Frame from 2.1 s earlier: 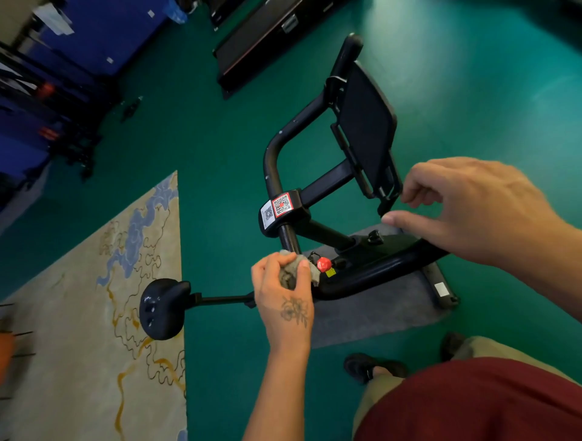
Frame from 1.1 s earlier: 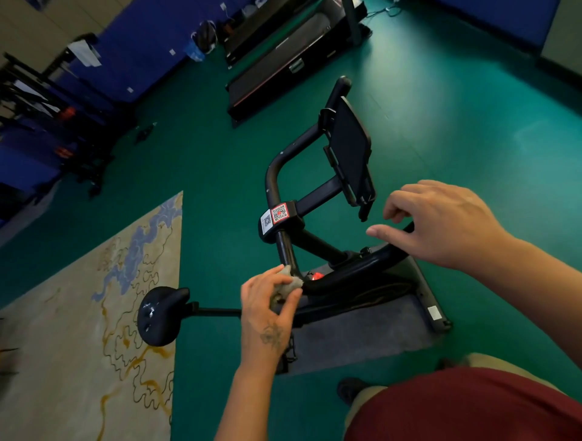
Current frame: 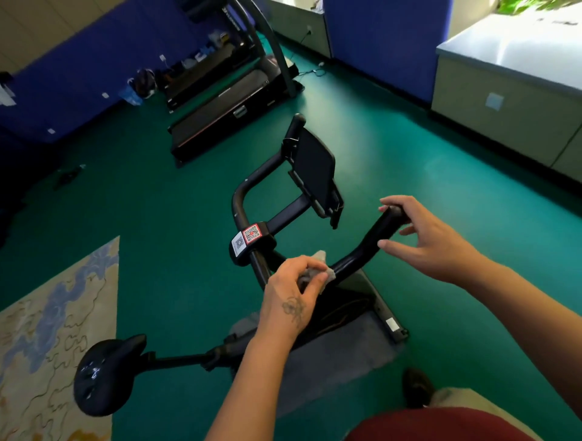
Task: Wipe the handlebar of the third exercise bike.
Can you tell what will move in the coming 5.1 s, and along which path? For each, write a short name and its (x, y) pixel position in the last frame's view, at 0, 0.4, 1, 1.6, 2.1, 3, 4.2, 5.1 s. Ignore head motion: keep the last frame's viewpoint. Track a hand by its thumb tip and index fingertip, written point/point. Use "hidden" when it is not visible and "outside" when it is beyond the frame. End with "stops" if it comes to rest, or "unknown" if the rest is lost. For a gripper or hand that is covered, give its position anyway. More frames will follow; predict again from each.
grey cleaning cloth: (316, 270) (343, 256) (381, 206) (400, 179) (399, 231) (399, 234) (388, 260) (325, 307)
left hand: (324, 274)/(325, 269) (349, 269)/(346, 264) (390, 209)/(375, 194) (390, 221)/(374, 206) (387, 225)/(376, 215) (373, 258)/(361, 254) (414, 252)/(383, 253) (330, 285)/(308, 297)
right hand: (380, 244)/(380, 207) (397, 255)/(405, 213) (395, 209)/(377, 189) (409, 164)/(394, 165) (393, 210)/(374, 218) (398, 217)/(386, 217) (405, 239)/(372, 210) (394, 257)/(369, 232)

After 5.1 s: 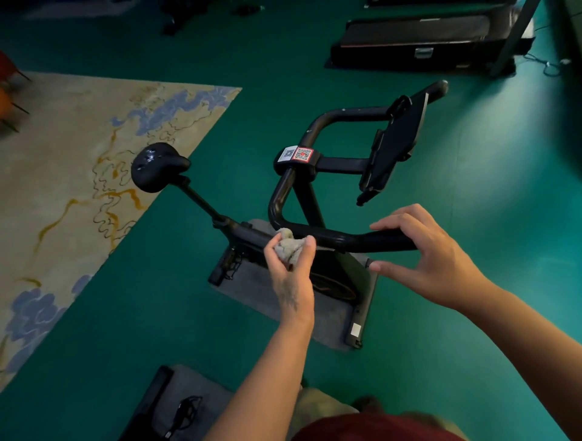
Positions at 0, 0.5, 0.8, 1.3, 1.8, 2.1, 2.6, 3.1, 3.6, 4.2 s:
grey cleaning cloth: (290, 248) (302, 250) (307, 252) (279, 253) (246, 203) (237, 207) (239, 185) (275, 177) (277, 178) (276, 188)
left hand: (307, 238)/(287, 231) (292, 237)/(285, 229) (302, 240)/(290, 236) (266, 239)/(265, 216) (235, 209)/(220, 175) (221, 212)/(229, 204) (238, 182)/(235, 183) (272, 191)/(269, 182) (286, 184)/(280, 161) (268, 185)/(270, 174)
right hand: (373, 267)/(375, 230) (375, 266)/(378, 233) (377, 266)/(380, 236) (307, 251)/(311, 223) (249, 224)/(260, 195) (233, 210)/(244, 176) (254, 183)/(261, 175) (314, 173)/(319, 165) (284, 182)/(286, 162) (287, 183)/(289, 182)

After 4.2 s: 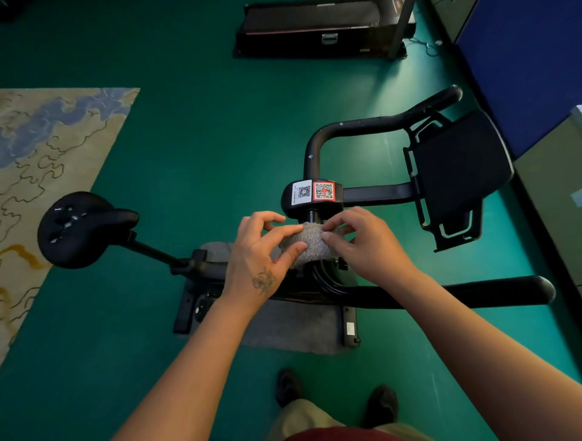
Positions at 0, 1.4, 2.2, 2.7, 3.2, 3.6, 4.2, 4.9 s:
grey cleaning cloth: (311, 243) (338, 289) (471, 296) (527, 292) (544, 307) (380, 353) (106, 365) outside
left hand: (301, 242)/(296, 226) (320, 307)/(338, 273) (472, 317)/(461, 274) (528, 310)/(508, 267) (529, 317)/(499, 277) (335, 383)/(295, 330) (60, 428)/(34, 374) outside
right hand: (324, 234)/(325, 232) (527, 273)/(498, 264) outside/(504, 238) outside/(532, 247) (574, 346)/(539, 263) (375, 380)/(359, 307) (88, 388)/(106, 341) outside

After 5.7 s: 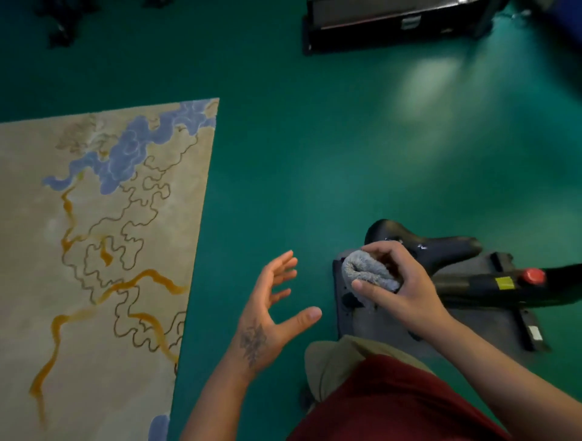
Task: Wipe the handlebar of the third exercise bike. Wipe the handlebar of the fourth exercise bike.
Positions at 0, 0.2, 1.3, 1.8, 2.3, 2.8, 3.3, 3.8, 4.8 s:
grey cleaning cloth: (367, 274) (347, 239) (357, 70) (436, 58) (553, 52) outside outside outside outside
left hand: (319, 310)/(290, 256) (303, 261)/(285, 215) (331, 32)/(351, 14) (435, 24)/(465, 10) (558, 15)/(581, 16) outside outside outside outside
right hand: (356, 283)/(364, 255) (334, 241)/(344, 219) (348, 72)/(365, 63) (427, 54)/(448, 56) (541, 50)/(570, 47) outside outside outside outside

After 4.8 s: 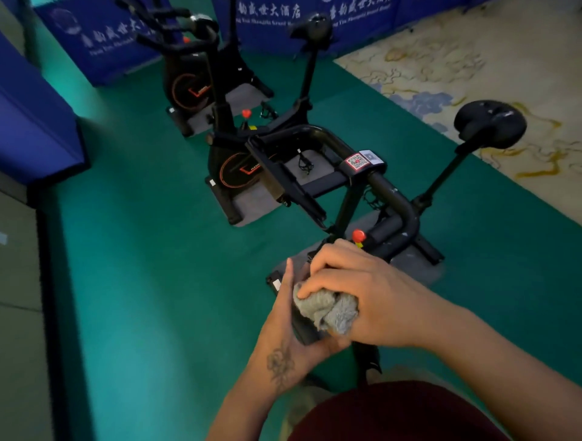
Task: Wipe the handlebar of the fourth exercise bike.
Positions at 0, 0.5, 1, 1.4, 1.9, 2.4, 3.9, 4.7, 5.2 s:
grey cleaning cloth: (326, 307) (322, 298) (355, 276) (371, 266) (362, 272) (400, 247) (422, 232) (423, 213) (395, 183)
left hand: (343, 343)/(301, 265) (329, 334)/(276, 257) (357, 321)/(319, 243) (364, 301)/(317, 246) (386, 285)/(343, 236) (404, 293)/(365, 228) (393, 293)/(368, 230) (406, 268)/(373, 226) (403, 262)/(369, 224)
right hand: (324, 324)/(303, 292) (313, 317)/(303, 286) (341, 292)/(333, 256) (366, 283)/(354, 253) (355, 288)/(350, 259) (390, 251)/(390, 235) (419, 236)/(415, 220) (414, 218)/(419, 205) (387, 193)/(393, 179)

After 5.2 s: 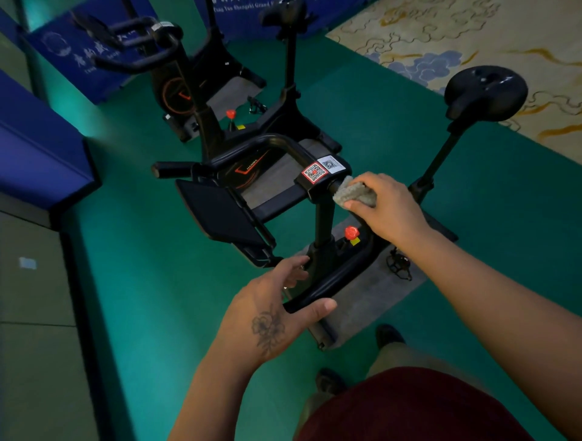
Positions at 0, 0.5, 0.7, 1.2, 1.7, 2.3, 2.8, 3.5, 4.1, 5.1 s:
grey cleaning cloth: (355, 194) (358, 197) (346, 184) (343, 197) (365, 212) (354, 191) (381, 236) (306, 302) (272, 339) (263, 308)
left hand: (336, 305)/(312, 255) (336, 302)/(311, 251) (337, 300)/(309, 251) (337, 293)/(308, 246) (337, 296)/(309, 247) (338, 302)/(310, 250) (339, 320)/(316, 253) (312, 362)/(289, 270) (280, 385)/(247, 292) (267, 307)/(244, 290)
right hand: (347, 206)/(352, 189) (354, 209)/(359, 196) (341, 194)/(345, 180) (343, 212)/(343, 197) (363, 225)/(361, 208) (353, 204)/(346, 195) (370, 247)/(368, 235) (299, 305)/(293, 287) (271, 331)/(260, 300) (347, 245)/(338, 241)

